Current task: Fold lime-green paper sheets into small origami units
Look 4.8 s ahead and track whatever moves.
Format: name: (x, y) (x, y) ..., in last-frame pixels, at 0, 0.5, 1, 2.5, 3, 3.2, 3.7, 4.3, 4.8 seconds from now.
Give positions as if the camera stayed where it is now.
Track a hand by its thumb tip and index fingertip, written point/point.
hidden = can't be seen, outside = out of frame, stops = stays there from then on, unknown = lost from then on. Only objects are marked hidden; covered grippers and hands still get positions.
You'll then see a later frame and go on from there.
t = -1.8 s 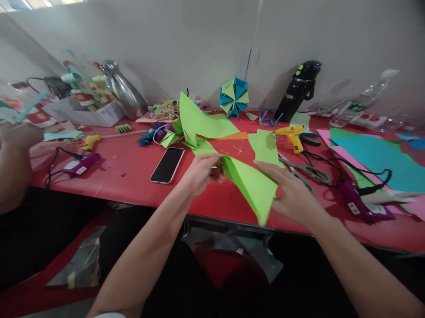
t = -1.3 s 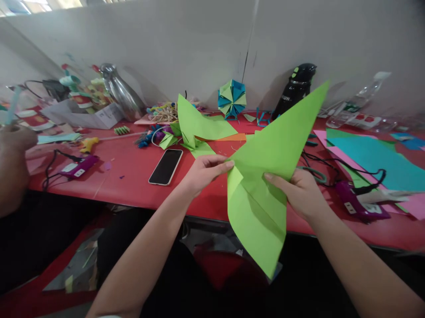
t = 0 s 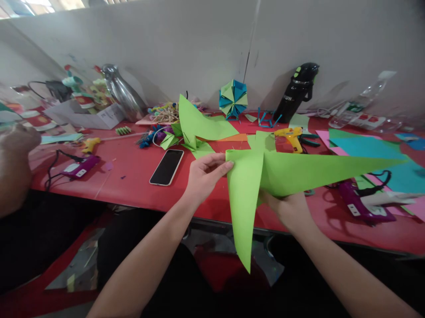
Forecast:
lime-green paper sheet with a pointed corner: (260, 175) (253, 180) (251, 179) (245, 180) (238, 195) stops
left hand: (233, 165)/(229, 159) (235, 167)/(229, 165) (232, 163)/(228, 162) (230, 161)/(226, 160) (241, 172)/(235, 170) stops

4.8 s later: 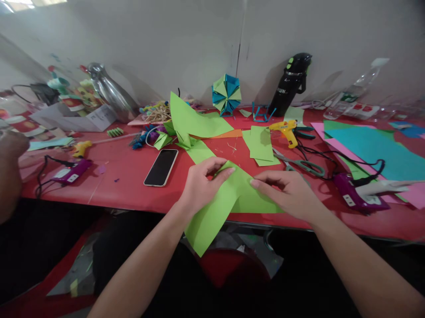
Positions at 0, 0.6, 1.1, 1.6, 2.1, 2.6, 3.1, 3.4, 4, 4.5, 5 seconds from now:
left hand: (235, 171)/(228, 169) (237, 174)/(230, 175) (228, 170)/(226, 167) (232, 175)/(226, 169) (230, 171)/(223, 167) (223, 161)/(230, 163) (224, 164)/(230, 163) (224, 166)/(229, 163) (227, 169)/(224, 166) stops
right hand: (253, 183)/(255, 192) (264, 192)/(262, 196) (264, 191)/(256, 188) (260, 186)/(258, 190) stops

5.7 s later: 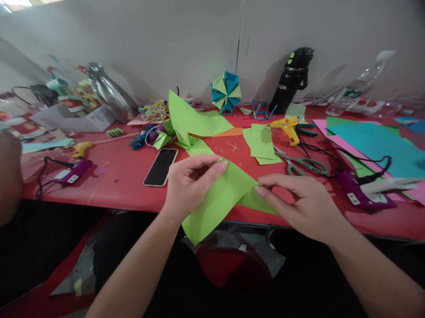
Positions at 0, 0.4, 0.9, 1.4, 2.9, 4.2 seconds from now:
lime-green paper sheet with a pointed corner: (227, 193) (227, 192) (227, 207) (231, 207) (247, 174) (249, 197)
left hand: (224, 167)/(222, 161) (226, 167)/(224, 162) (224, 167)/(222, 170) (225, 165)/(224, 173) (221, 169)/(207, 181) (209, 182)/(210, 188)
right hand: (260, 191)/(256, 192) (257, 191)/(256, 196) (258, 193)/(258, 200) (254, 186)/(255, 194) (273, 160)/(270, 163) (256, 171)/(257, 175)

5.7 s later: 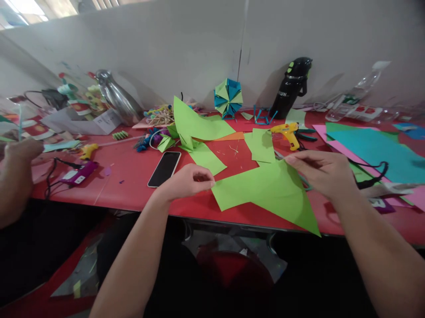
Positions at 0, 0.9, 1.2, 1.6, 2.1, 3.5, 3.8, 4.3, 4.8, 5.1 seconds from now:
lime-green paper sheet with a pointed corner: (269, 187) (245, 208) (242, 207) (230, 187) (246, 193) (271, 187) (284, 172) (254, 187) (262, 208) (242, 195)
left hand: (215, 185)/(214, 189) (239, 183)/(242, 187) (234, 181)/(237, 185) (208, 165)/(213, 170) (236, 173)/(241, 170) (222, 184)/(222, 186) (205, 176)/(205, 178) (219, 171)/(218, 174) (237, 179)/(242, 186) (211, 169)/(213, 172)
right hand: (288, 159)/(287, 159) (254, 188)/(250, 189) (257, 190)/(257, 194) (274, 174)/(271, 173) (256, 181)/(252, 185) (289, 161)/(286, 159) (308, 151)/(306, 148) (274, 164)/(271, 158) (251, 187)/(251, 192) (270, 181)/(269, 184)

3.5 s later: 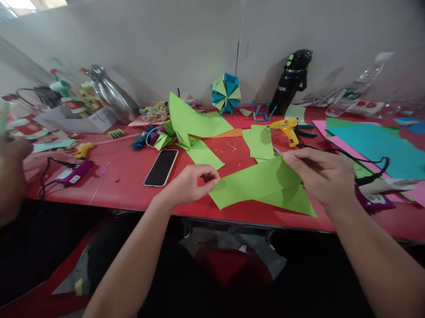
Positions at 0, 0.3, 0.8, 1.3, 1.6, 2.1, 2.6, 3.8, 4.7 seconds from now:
lime-green paper sheet with a pointed corner: (269, 185) (282, 169) (252, 185) (260, 206) (240, 194) (228, 189) (233, 185) (234, 182) (238, 195)
left hand: (219, 182)/(219, 184) (202, 174)/(202, 176) (216, 169)/(215, 172) (234, 177)/(239, 184) (208, 168)/(210, 171) (206, 161)/(207, 160) (212, 190)/(211, 169) (206, 173)/(201, 183) (228, 186)/(231, 175)
right hand: (287, 158)/(285, 156) (307, 147)/(305, 144) (272, 161)/(269, 155) (249, 185)/(248, 190) (268, 179)/(267, 182) (247, 211)/(239, 166) (243, 202)/(243, 172) (255, 187)/(253, 171) unknown

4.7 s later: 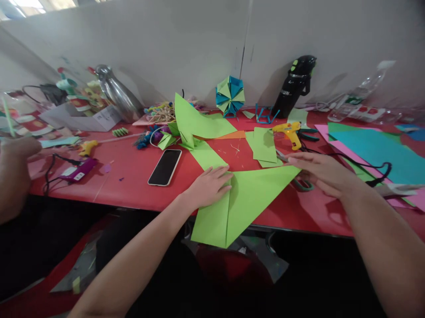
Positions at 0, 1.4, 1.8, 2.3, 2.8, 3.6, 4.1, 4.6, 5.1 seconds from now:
lime-green paper sheet with a pointed corner: (240, 196) (243, 195) (242, 191) (241, 191) (243, 181) (243, 179) (243, 177) stops
left hand: (231, 187)/(234, 176) (229, 181)/(230, 169) (228, 184)/(229, 171) (230, 188)/(229, 171) (224, 176)/(230, 167) (231, 186)/(231, 170) stops

